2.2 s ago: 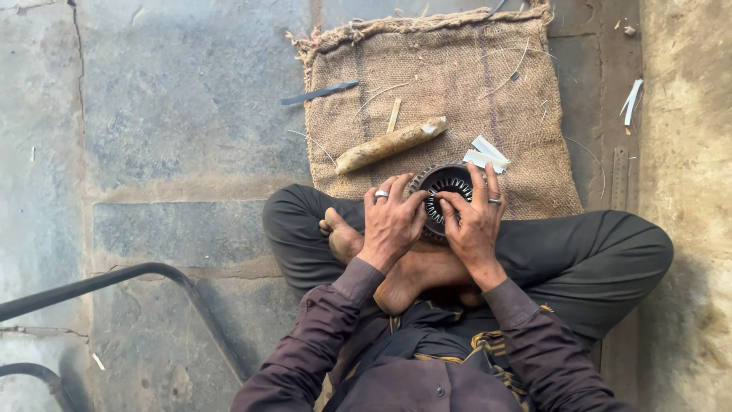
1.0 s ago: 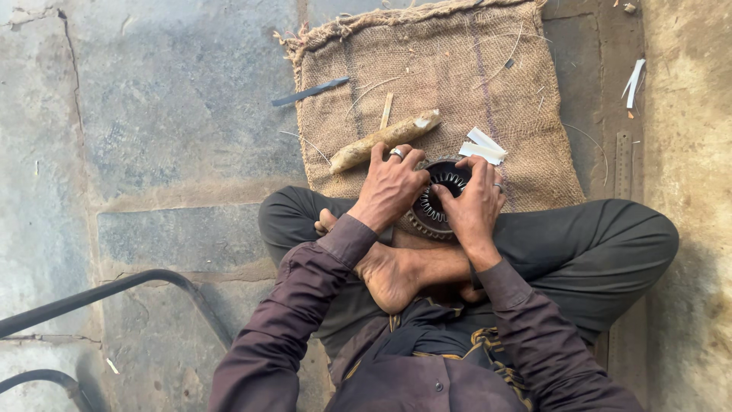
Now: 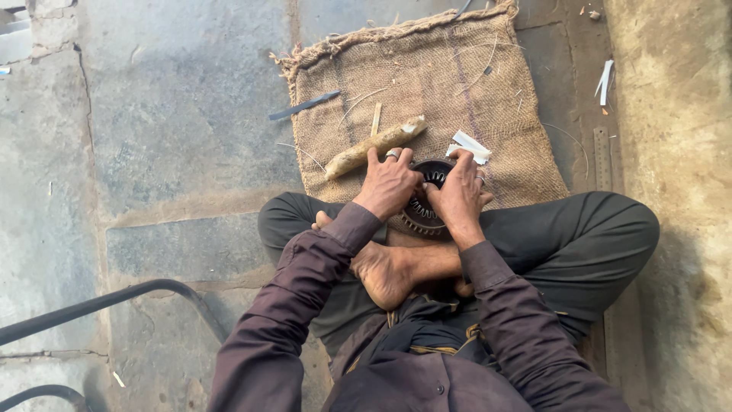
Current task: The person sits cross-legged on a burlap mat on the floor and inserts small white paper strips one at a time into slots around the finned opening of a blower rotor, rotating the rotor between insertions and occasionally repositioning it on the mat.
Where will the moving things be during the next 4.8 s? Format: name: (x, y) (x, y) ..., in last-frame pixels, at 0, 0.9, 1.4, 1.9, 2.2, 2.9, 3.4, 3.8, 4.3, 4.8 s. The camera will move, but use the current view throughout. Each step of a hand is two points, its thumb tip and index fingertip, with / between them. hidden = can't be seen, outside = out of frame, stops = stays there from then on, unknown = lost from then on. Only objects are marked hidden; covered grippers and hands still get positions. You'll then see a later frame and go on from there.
blue finned metal rotor housing: (432, 197) (432, 201) (432, 202) (434, 203) (434, 203) (434, 201) (437, 201) (442, 203) (443, 203) (420, 183)
left hand: (413, 183)/(416, 179) (407, 182)/(406, 184) (410, 184)/(408, 186) (410, 188)/(416, 183) (409, 191)/(414, 187) (412, 195)/(411, 187) (401, 186)/(395, 165) (409, 200)/(400, 173) (405, 199)/(402, 174) (385, 173)/(379, 156)
right hand: (424, 189)/(456, 155) (424, 195)/(456, 153) (425, 195)/(456, 153) (426, 196)/(457, 154) (426, 195)/(457, 154) (427, 193)/(460, 152) (491, 171)/(479, 166) (500, 172)/(474, 169) (505, 176)/(482, 170) (488, 155)/(482, 143)

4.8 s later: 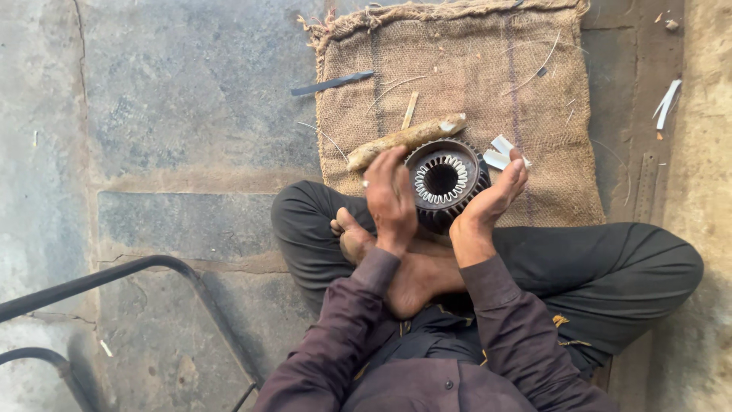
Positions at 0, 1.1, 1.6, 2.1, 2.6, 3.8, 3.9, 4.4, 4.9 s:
blue finned metal rotor housing: (444, 183) (458, 150) (438, 136) (425, 149) (445, 161) (427, 130) (425, 127) (426, 105) (438, 113)
thick wooden stick: (406, 141) (406, 141) (406, 141) (392, 94) (399, 105) (412, 80) (409, 69) stops
left hand: (410, 171)/(405, 150) (443, 90)/(440, 101) (399, 92)/(394, 81) (374, 119)/(355, 88) (382, 130)/(363, 103) (390, 122)/(380, 94) (381, 97)/(372, 73) (379, 84)/(390, 66) (402, 94)/(415, 77)
right hand: (520, 164)/(512, 148) (469, 246)/(476, 239) (437, 233)/(458, 198) (412, 111)/(421, 107) (449, 131)/(453, 123) (371, 62)/(383, 40) (369, 47)/(384, 35) (465, 67)/(455, 46) (480, 76)/(452, 70)

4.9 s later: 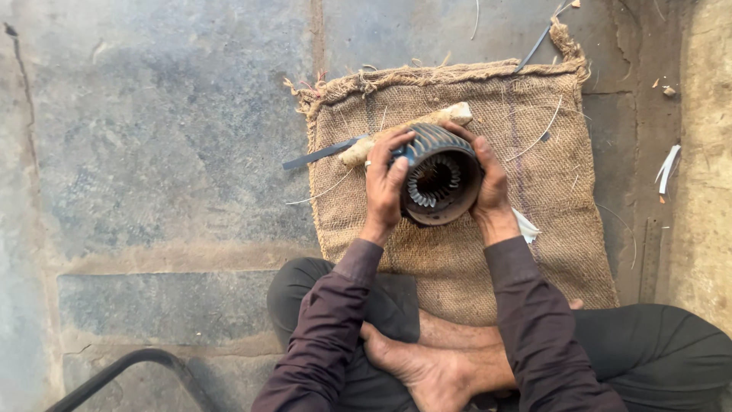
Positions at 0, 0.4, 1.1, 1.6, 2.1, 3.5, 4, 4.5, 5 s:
blue finned metal rotor housing: (437, 174) (459, 227) (442, 241) (445, 238) (443, 224) (449, 209) (453, 211) (454, 213) (456, 218)
thick wooden stick: (406, 130) (406, 130) (406, 130) (411, 148) (416, 188) (421, 192) stops
left hand: (400, 159)/(411, 136) (434, 212)/(442, 187) (424, 162)/(428, 166) (392, 167)/(388, 138) (394, 199)/(399, 164) (387, 203)/(377, 179) (387, 199)/(380, 179) stops
right hand: (480, 140)/(447, 127) (508, 210)/(484, 188) (454, 202)/(443, 190) (474, 217)/(457, 204) (468, 197)/(455, 186) (439, 277)/(450, 244) (434, 270)/(447, 240) (436, 269)/(447, 239) (440, 264)/(451, 243)

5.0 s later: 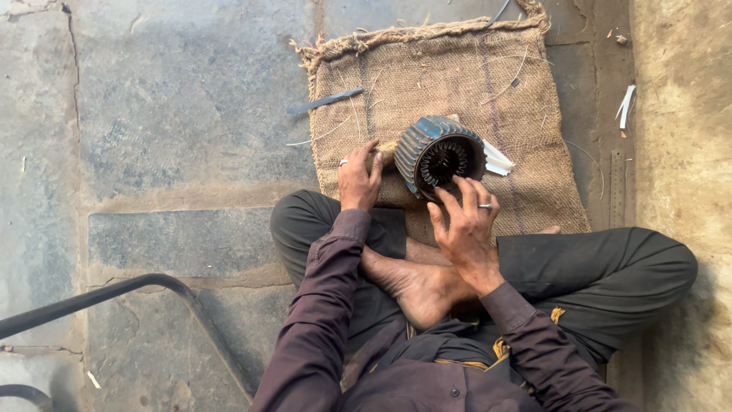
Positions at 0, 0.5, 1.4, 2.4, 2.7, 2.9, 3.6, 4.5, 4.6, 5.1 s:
blue finned metal rotor housing: (440, 158) (441, 157) (442, 158) (438, 160) (438, 160) (438, 160) (433, 170) stops
thick wooden stick: (412, 140) (411, 139) (412, 141) (410, 142) (402, 147) stops
left hand: (382, 153)/(377, 139) (382, 153)/(377, 138) (384, 152)/(380, 139) (382, 155)/(378, 141) (374, 177)/(370, 161) (373, 176)/(369, 160) (388, 146)/(400, 135) (398, 141)/(406, 140) stops
right hand: (429, 207)/(439, 190) (434, 189)/(442, 178) (436, 188)/(443, 180) (505, 178)/(520, 159) (478, 168)/(489, 137) (474, 140)/(476, 120) (432, 145)/(422, 142) stops

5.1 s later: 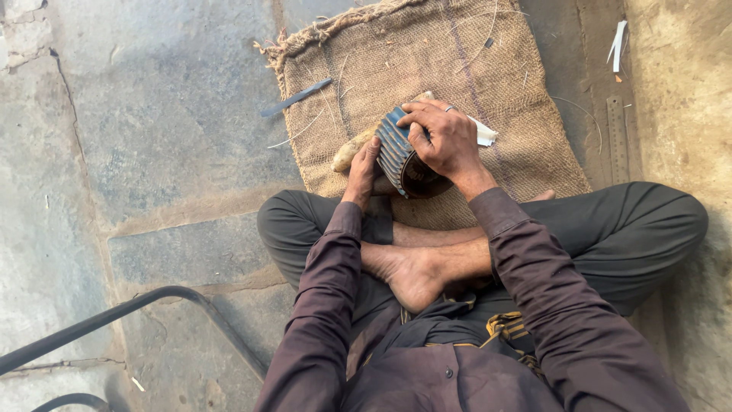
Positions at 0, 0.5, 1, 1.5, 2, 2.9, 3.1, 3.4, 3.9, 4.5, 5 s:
left hand: (377, 128)/(390, 124) (377, 128)/(392, 125) (376, 127)/(394, 125) (376, 129)/(393, 125) (376, 129)/(393, 126) (383, 129)/(401, 126) (385, 129)/(400, 126) (384, 127)/(399, 125) (366, 145)/(348, 126) (365, 158)/(358, 129) (371, 161)/(358, 130)
right hand: (413, 124)/(404, 123) (413, 124)/(404, 123) (414, 126)/(405, 124) (413, 125)/(403, 124) (406, 132)/(400, 117) (430, 172)/(413, 125) (429, 177)/(415, 129) (434, 174)/(416, 127) (443, 155)/(410, 119) (425, 141)/(392, 116) (482, 138)/(493, 110)

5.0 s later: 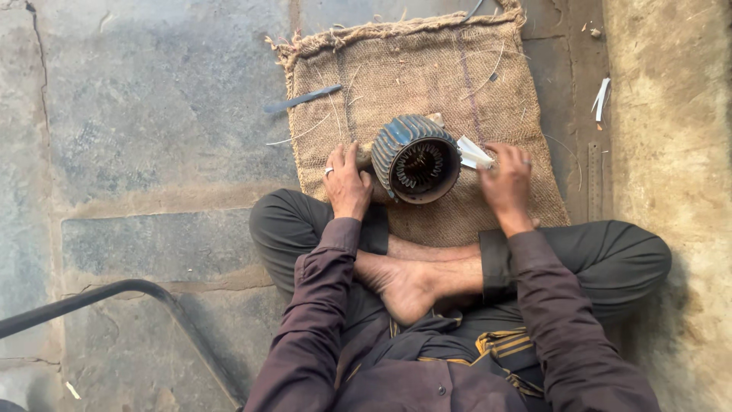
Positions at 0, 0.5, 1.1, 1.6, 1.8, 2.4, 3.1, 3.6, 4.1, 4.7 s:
bunch of white paper strips: (476, 154) (490, 175) (487, 191) (492, 207) (492, 207) (492, 207) (483, 203) (482, 204) (477, 197) (468, 204)
left hand: (362, 171)/(354, 140) (361, 172)/(353, 147) (360, 168)/(352, 144) (358, 168)/(351, 146) (368, 185)/(363, 173) (413, 247)/(415, 242) (408, 246)/(413, 245) (408, 246)/(413, 243) (418, 239)/(417, 231) (419, 236)/(420, 227)
right hand: (471, 164)/(484, 139) (485, 167)/(488, 157) (495, 187)/(499, 167) (459, 275)/(444, 259) (463, 269)/(456, 258) (481, 234)/(474, 220) (497, 199)/(497, 193) (465, 268)/(463, 256) (467, 204)/(475, 194) (524, 182)/(512, 177)

